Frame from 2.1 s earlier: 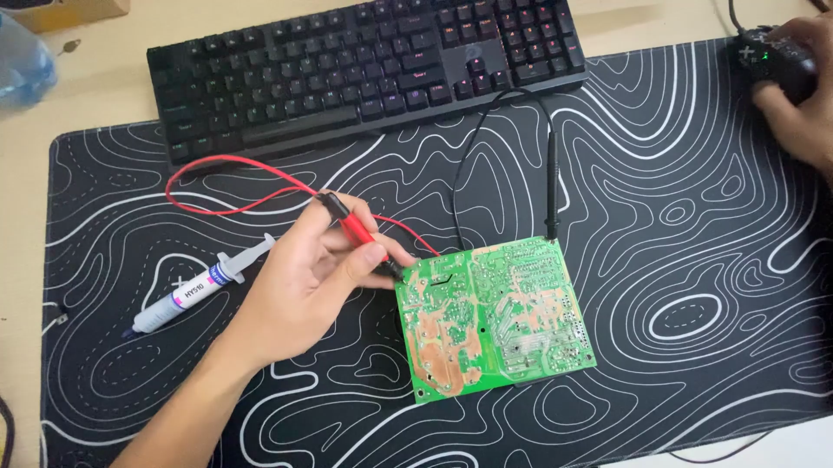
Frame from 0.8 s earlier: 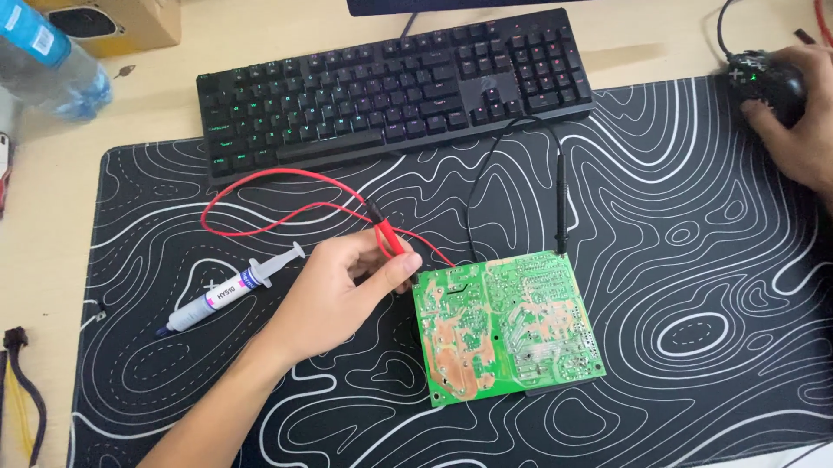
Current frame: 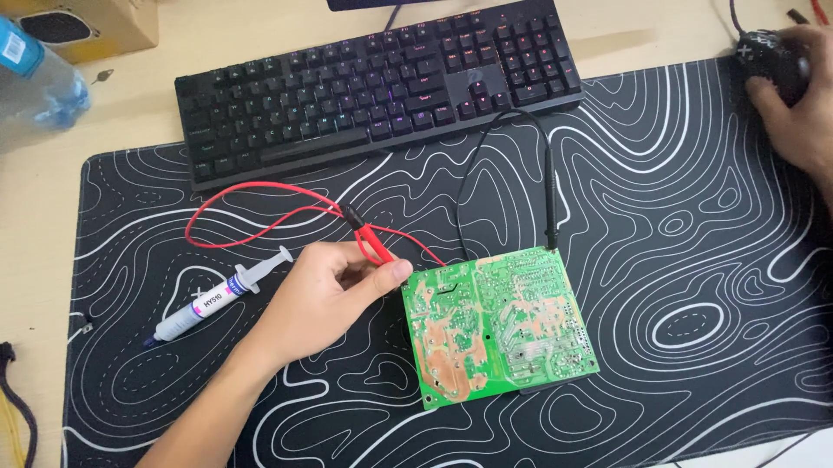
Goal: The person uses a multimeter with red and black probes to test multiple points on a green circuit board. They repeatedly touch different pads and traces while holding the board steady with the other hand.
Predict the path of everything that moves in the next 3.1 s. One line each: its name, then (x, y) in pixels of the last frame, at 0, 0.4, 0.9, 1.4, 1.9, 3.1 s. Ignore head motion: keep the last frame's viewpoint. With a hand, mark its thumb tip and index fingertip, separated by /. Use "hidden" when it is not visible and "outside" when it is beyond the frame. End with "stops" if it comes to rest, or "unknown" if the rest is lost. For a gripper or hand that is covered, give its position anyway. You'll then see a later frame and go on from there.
red test probe: (371, 242) (375, 235) (379, 233) (417, 291) (379, 237) (369, 242)
black computer mouse: (773, 65) (771, 62) (755, 63) (767, 64) (770, 63) (777, 63)
left hand: (407, 266)/(395, 300) (408, 257)/(397, 292) (410, 261)/(407, 279) (419, 281)/(435, 264) (409, 264)/(419, 257) (405, 262)/(415, 262)
right hand: (755, 80)/(783, 37) (755, 78)/(784, 33) (740, 78)/(756, 33) (754, 77)/(767, 35) (758, 75)/(778, 33) (677, 122)/(669, 106)

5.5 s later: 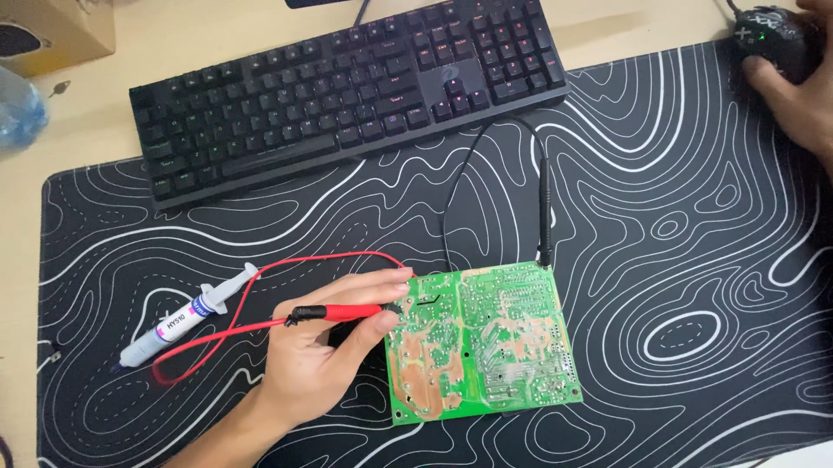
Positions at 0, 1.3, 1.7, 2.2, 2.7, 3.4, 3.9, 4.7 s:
red test probe: (346, 312) (341, 272) (379, 340) (413, 377) (395, 347) (365, 307) (355, 284) (339, 261)
black test probe: (544, 212) (601, 229) (572, 209) (572, 209) (572, 209) (572, 209) (572, 209) (512, 220)
black computer mouse: (778, 42) (767, 40) (767, 40) (794, 49) (793, 53) (794, 50) (792, 46) (723, 102)
left hand: (391, 316)/(403, 297) (378, 286)/(401, 288) (407, 333)/(421, 321) (447, 351)/(452, 332) (428, 339)/(438, 316) (401, 306)/(422, 298) (391, 290)/(416, 285) (381, 268)/(403, 271)
right hand: (753, 61)/(800, 1) (574, 265)/(564, 258) (711, 115)/(713, 86) (769, 76)/(811, 32) (772, 71)/(809, 27) (771, 66)/(816, 21) (772, 59)/(820, 9) (505, 253)/(514, 250)

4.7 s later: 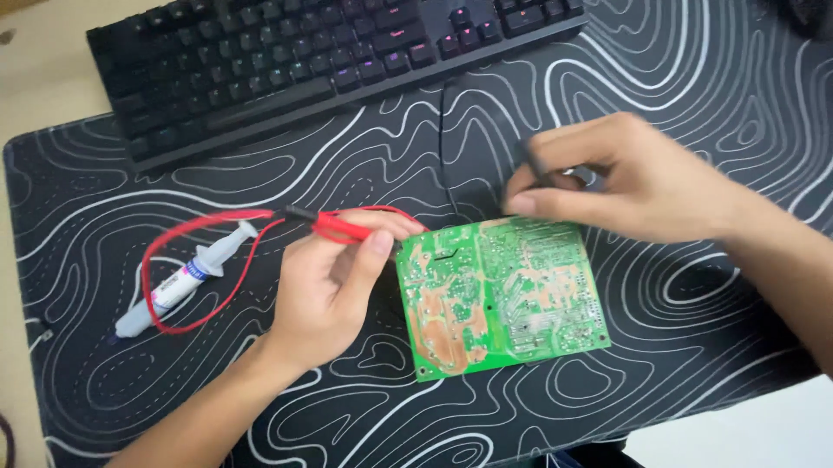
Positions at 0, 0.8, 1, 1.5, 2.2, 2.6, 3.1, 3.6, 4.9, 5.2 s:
red test probe: (338, 229) (329, 236) (360, 255) (373, 258) (545, 284) (574, 266) (565, 266) (562, 246) (558, 144) (579, 116)
black test probe: (540, 173) (636, 142) (626, 143) (559, 150) (538, 150) stops
green circuit board: (501, 296) (501, 296) (501, 296) (501, 296) (501, 296) (501, 296) (491, 308) (490, 305) (480, 286) (490, 302)
black multimeter: hidden hidden hidden hidden hidden hidden hidden hidden (548, 256) (536, 214)
left hand: (386, 235)/(410, 237) (375, 239)/(398, 242) (399, 260)/(414, 259) (409, 269)/(422, 269) (508, 340)/(494, 309) (393, 268)/(403, 240) (407, 295)/(418, 237) (447, 414)/(416, 233) (522, 356)/(424, 225) (530, 378)/(456, 242)
right hand: (521, 212)/(530, 208) (597, 179)/(595, 175) (587, 191)/(578, 180) (556, 198)/(578, 197) (570, 279)/(552, 268) (571, 270)/(566, 250) (568, 290)/(540, 263) (557, 265)/(540, 245) (564, 329)/(514, 181) (559, 285)/(523, 152)

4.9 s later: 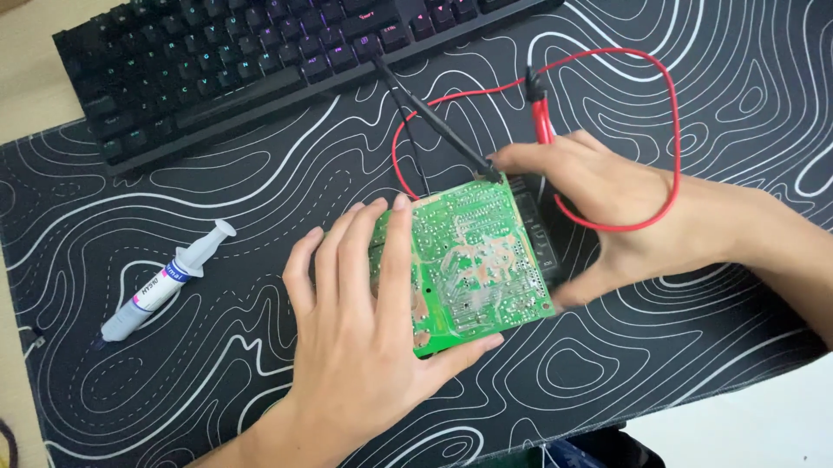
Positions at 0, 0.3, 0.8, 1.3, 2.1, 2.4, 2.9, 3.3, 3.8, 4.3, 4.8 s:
red test probe: (541, 120) (560, 88) (560, 74) (559, 80) (575, 240) (556, 237) (550, 250) (548, 259) (547, 258) (547, 251) (548, 249)
green circuit board: (458, 269) (470, 286) (475, 270) (470, 271) (462, 292) (466, 287) (465, 280) (468, 282) (460, 277) stops
black multimeter: (536, 237) (522, 194) (527, 180) (535, 194) (526, 189) stops
left hand: (509, 340)/(400, 210) (517, 361)/(434, 225) (528, 337)/(446, 209) (505, 367)/(429, 194) (432, 421)/(391, 227) (435, 364)/(389, 223) (439, 358)/(395, 211) (455, 374)/(397, 216) (447, 357)/(386, 206) stops
right hand: (557, 312)/(498, 161) (548, 267)/(505, 130) (553, 225)/(518, 125) (552, 224)/(515, 135) (582, 248)/(544, 255) (557, 255)/(524, 245) (551, 270)/(517, 254) (552, 283)/(516, 262) (549, 282)/(514, 261) (551, 272)/(514, 252) (549, 269)/(513, 253)

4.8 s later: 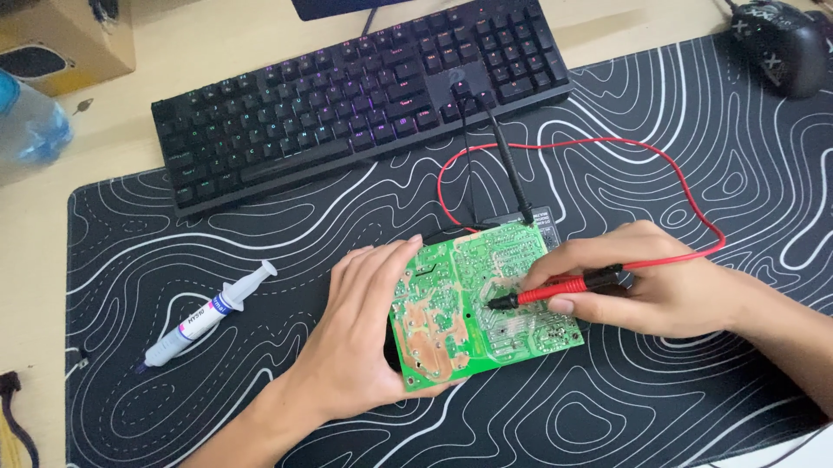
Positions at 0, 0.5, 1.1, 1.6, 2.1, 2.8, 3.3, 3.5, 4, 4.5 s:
red test probe: (553, 290) (551, 283) (551, 291) (510, 330) (398, 309) (419, 323) (413, 315) (415, 312) (400, 297) (401, 295)
green circuit board: (483, 307) (479, 304) (468, 295) stops
black computer mouse: (780, 48) (780, 48) (780, 48) (780, 48) (759, 31) (757, 40) (747, 50) (748, 50) (754, 44) (749, 51)
left hand: (463, 384)/(417, 245) (459, 383)/(415, 245) (456, 424)/(423, 257) (501, 348)/(496, 311) (431, 312)/(428, 305) (446, 327)/(447, 312) (449, 322)/(443, 305) (446, 321)/(445, 306) (431, 299)/(428, 285) (432, 298)/(432, 286)
right hand: (555, 306)/(524, 293) (551, 301)/(555, 286) (555, 309)/(572, 292) (551, 371)/(528, 343) (729, 49)/outside (741, 55)/(764, 7) (733, 67)/(739, 22) (733, 69)/(739, 23) (737, 59)/(754, 13) (732, 66)/(737, 22)

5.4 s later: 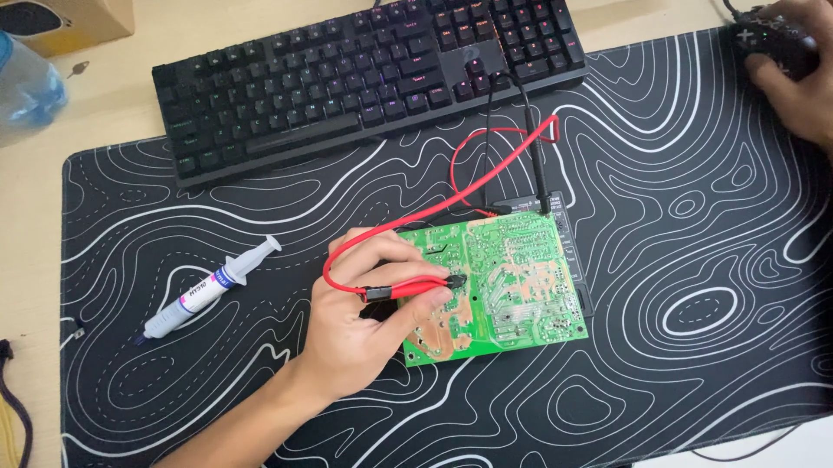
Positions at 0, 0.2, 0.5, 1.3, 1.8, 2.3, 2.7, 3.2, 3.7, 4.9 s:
red test probe: (413, 287) (413, 287) (412, 286) (408, 279) (407, 277) (405, 279) (405, 281) (407, 286) (410, 282) (485, 259)
black computer mouse: (773, 44) (774, 44) (774, 42) (773, 41) (774, 40) (774, 43) (773, 45) (773, 39) (782, 30) (780, 27)
left hand: (445, 291)/(443, 282) (445, 292)/(444, 281) (445, 291)/(443, 281) (439, 284)/(439, 271) (438, 282)/(437, 272) (437, 283)/(436, 274) (438, 285)/(437, 274) (435, 289)/(436, 276) (436, 284)/(439, 272) (516, 296)/(475, 277)
right hand: (755, 58)/(772, 11) (756, 58)/(771, 11) (755, 56)/(773, 10) (754, 55)/(770, 11) (754, 54)/(771, 9) (754, 59)/(769, 11) (751, 59)/(767, 12) (756, 56)/(780, 5) (758, 44)/(792, 0) (770, 98)/(809, 65)

